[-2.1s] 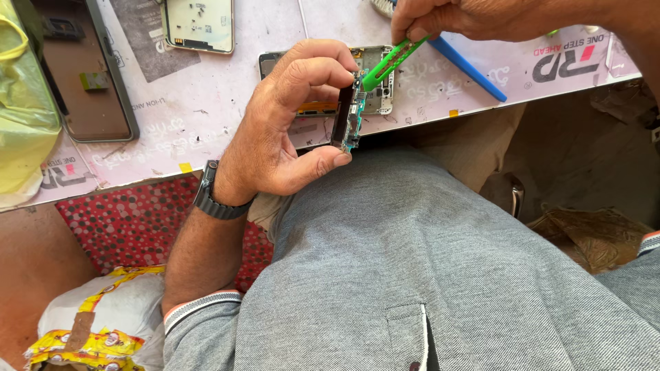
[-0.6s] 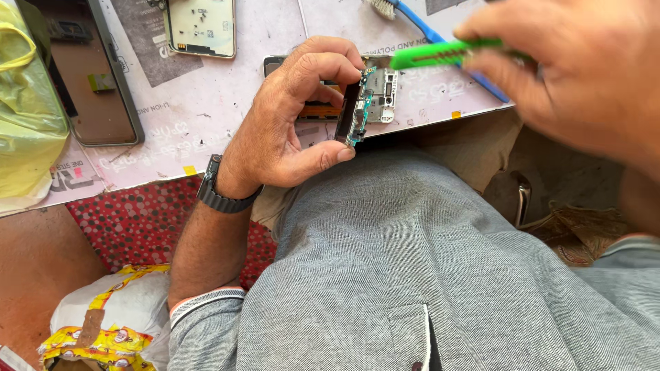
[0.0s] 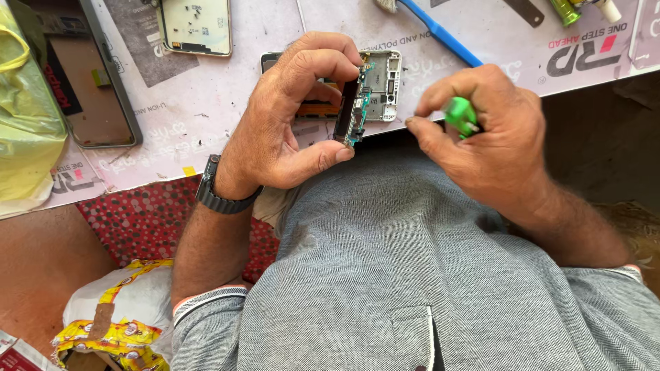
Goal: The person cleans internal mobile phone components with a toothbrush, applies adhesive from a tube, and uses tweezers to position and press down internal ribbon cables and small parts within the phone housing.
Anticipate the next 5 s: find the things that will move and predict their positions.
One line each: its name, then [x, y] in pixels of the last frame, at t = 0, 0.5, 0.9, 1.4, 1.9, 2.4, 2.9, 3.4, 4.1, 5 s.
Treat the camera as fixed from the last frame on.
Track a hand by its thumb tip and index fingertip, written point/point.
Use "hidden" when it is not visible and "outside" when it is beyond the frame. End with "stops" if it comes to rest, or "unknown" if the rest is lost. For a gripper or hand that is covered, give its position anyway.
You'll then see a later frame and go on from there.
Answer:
green utility knife: [461, 115] [491, 82] [555, 69] [522, 43] [526, 22] stops
phone circuit board: [354, 105] [366, 114] [382, 102] [385, 97] [378, 97] [391, 101] [385, 99] [380, 97] [382, 99] [388, 95]
open phone housing with orange ribbon cable: [330, 91] [330, 91] [342, 98] [345, 92] [340, 98] [341, 101] [342, 102] [342, 100] [340, 106] [330, 112]
left hand: [353, 155]/[346, 80] [363, 148]/[354, 84] [371, 141]/[377, 84] [374, 138]/[380, 75] [376, 137]/[375, 69] [352, 134]/[351, 65] [358, 127]/[349, 77] [358, 136]/[353, 70] [359, 138]/[353, 66] [355, 144]/[316, 66]
right hand: [414, 118]/[438, 102] [432, 104]/[451, 84] [500, 95]/[529, 72] [520, 72]/[542, 43] [393, 136]/[395, 75] [394, 131]/[377, 59] [397, 131]/[392, 58] [390, 128]/[380, 53] [396, 132]/[385, 56] [406, 107]/[429, 30]

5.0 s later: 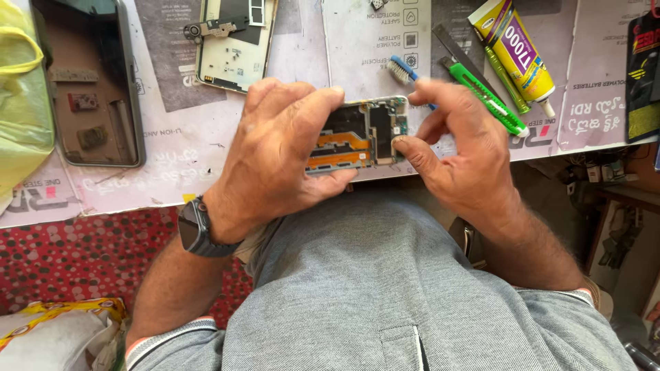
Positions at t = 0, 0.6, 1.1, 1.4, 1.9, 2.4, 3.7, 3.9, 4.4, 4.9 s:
green utility knife: [484, 96] [484, 96] [484, 96] [484, 96] [484, 96] [484, 96] [482, 69] [481, 80] [462, 102] [417, 139]
phone circuit board: [388, 130] [375, 127] [369, 128] [389, 127] [410, 141] [406, 135] stops
open phone housing with orange ribbon cable: [340, 137] [335, 131] [329, 127] [332, 125] [338, 119] stops
left hand: [347, 170]/[334, 97] [341, 167]/[338, 116] [338, 163]/[347, 111] [336, 161]/[343, 110] [340, 156]/[343, 117] [338, 156]/[340, 114] [344, 151]/[345, 108] [342, 150]/[341, 106] stops
right hand: [395, 143]/[421, 83] [384, 160]/[395, 109] [381, 153]/[392, 118] [402, 134]/[414, 117] [426, 144]/[434, 129] [508, 77]/[525, 61] [493, 65]/[505, 57] [472, 82]/[488, 73] [460, 114]/[474, 90] [416, 153]/[417, 125]

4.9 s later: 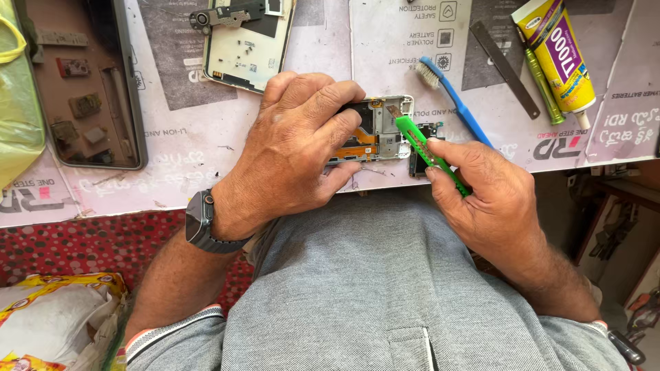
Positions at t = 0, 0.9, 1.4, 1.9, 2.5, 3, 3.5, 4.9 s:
green utility knife: [432, 155] [423, 149] [417, 145] [417, 144] [419, 147] [420, 150] [446, 154] [470, 151]
left hand: [355, 168]/[356, 126] [359, 162]/[361, 111] [357, 112]/[372, 84] [373, 105]/[382, 91] [373, 101]/[389, 91] [371, 103]/[395, 88] [380, 110]/[396, 80] [363, 107]/[377, 104]
right hand: [431, 170]/[435, 142] [423, 164]/[428, 134] [417, 160]/[420, 132] [417, 159]/[420, 130] [421, 162]/[420, 132] [425, 163]/[424, 135] [446, 167]/[451, 138] [470, 164]/[477, 141]

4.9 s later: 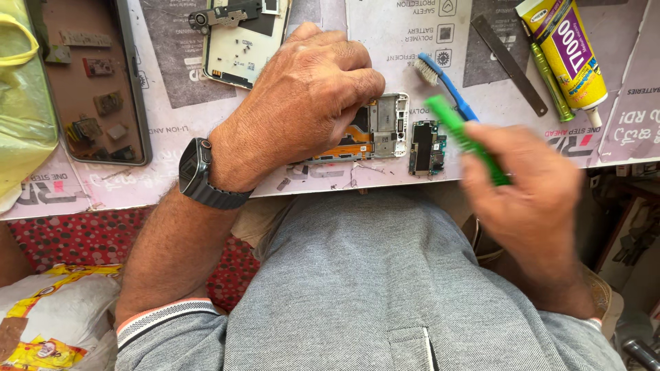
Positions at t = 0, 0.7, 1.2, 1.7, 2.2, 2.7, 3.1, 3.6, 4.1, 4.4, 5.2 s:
green utility knife: [466, 139] [501, 109] [486, 88] stops
blue toothbrush: [459, 101] [459, 101] [476, 121] [435, 120] [434, 118] [446, 116] [443, 113] [442, 119] [439, 121] [456, 104] [456, 124]
left hand: [361, 97]/[374, 94] [367, 100]/[373, 97] [363, 98]/[369, 98] [360, 100]/[358, 105] [360, 95]/[364, 101] [356, 98]/[365, 102] [355, 95]/[363, 102] [359, 95]/[366, 101] [364, 98]/[367, 99] stops
right hand: [470, 155]/[477, 131] [494, 130]/[509, 116] [487, 142]/[497, 125] [470, 131]/[447, 124] [465, 127]/[446, 126] [474, 124]/[453, 119] [468, 121]/[450, 115] [469, 124]/[452, 120] [468, 124]/[453, 123] [480, 117]/[465, 108] [475, 120]/[470, 122]

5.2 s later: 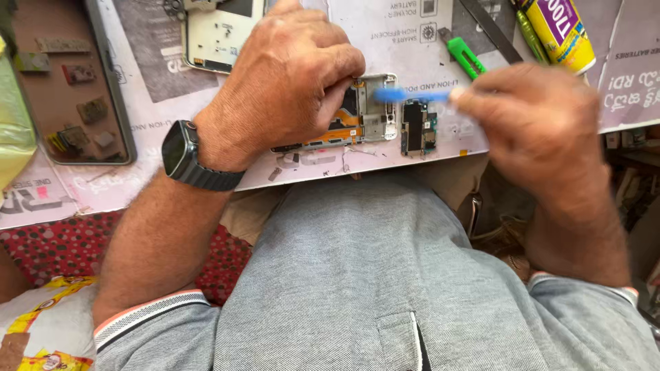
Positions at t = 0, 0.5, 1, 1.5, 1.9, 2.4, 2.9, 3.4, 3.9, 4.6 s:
blue toothbrush: [441, 97] [460, 108] [451, 107] [442, 75] [432, 115] [522, 96] [474, 95] [469, 92] [449, 70] [449, 70]
left hand: [339, 74]/[347, 76] [339, 75]/[344, 76] [339, 75]/[347, 74] [334, 77]/[344, 76] [339, 74]/[347, 73] [348, 69]/[351, 67] [347, 68]/[353, 64] [336, 71]/[343, 72] stops
right hand: [461, 93]/[457, 94] [487, 113]/[475, 111] [488, 106]/[475, 107] [466, 82]/[465, 78] [462, 117]/[448, 115] [526, 117]/[534, 98] [478, 111]/[493, 102] [480, 92]/[491, 81] [423, 159]/[433, 84] [412, 147]/[441, 86]

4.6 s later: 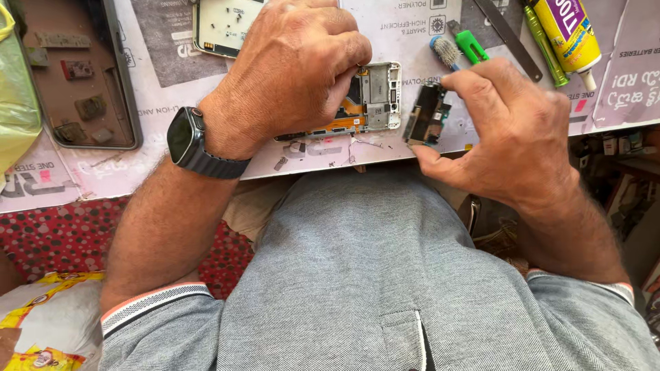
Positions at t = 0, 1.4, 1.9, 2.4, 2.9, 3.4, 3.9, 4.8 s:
phone circuit board: [427, 115] [386, 98] stops
left hand: [342, 66]/[349, 65] [343, 70]/[349, 66] [342, 75]/[354, 66] [343, 76]/[355, 68] [350, 77]/[360, 63] [353, 74]/[365, 59] stops
right hand: [418, 142]/[450, 81] [396, 129]/[395, 65] [396, 131]/[396, 68] [388, 132]/[394, 68] [391, 131]/[395, 68] [393, 133]/[395, 65] stops

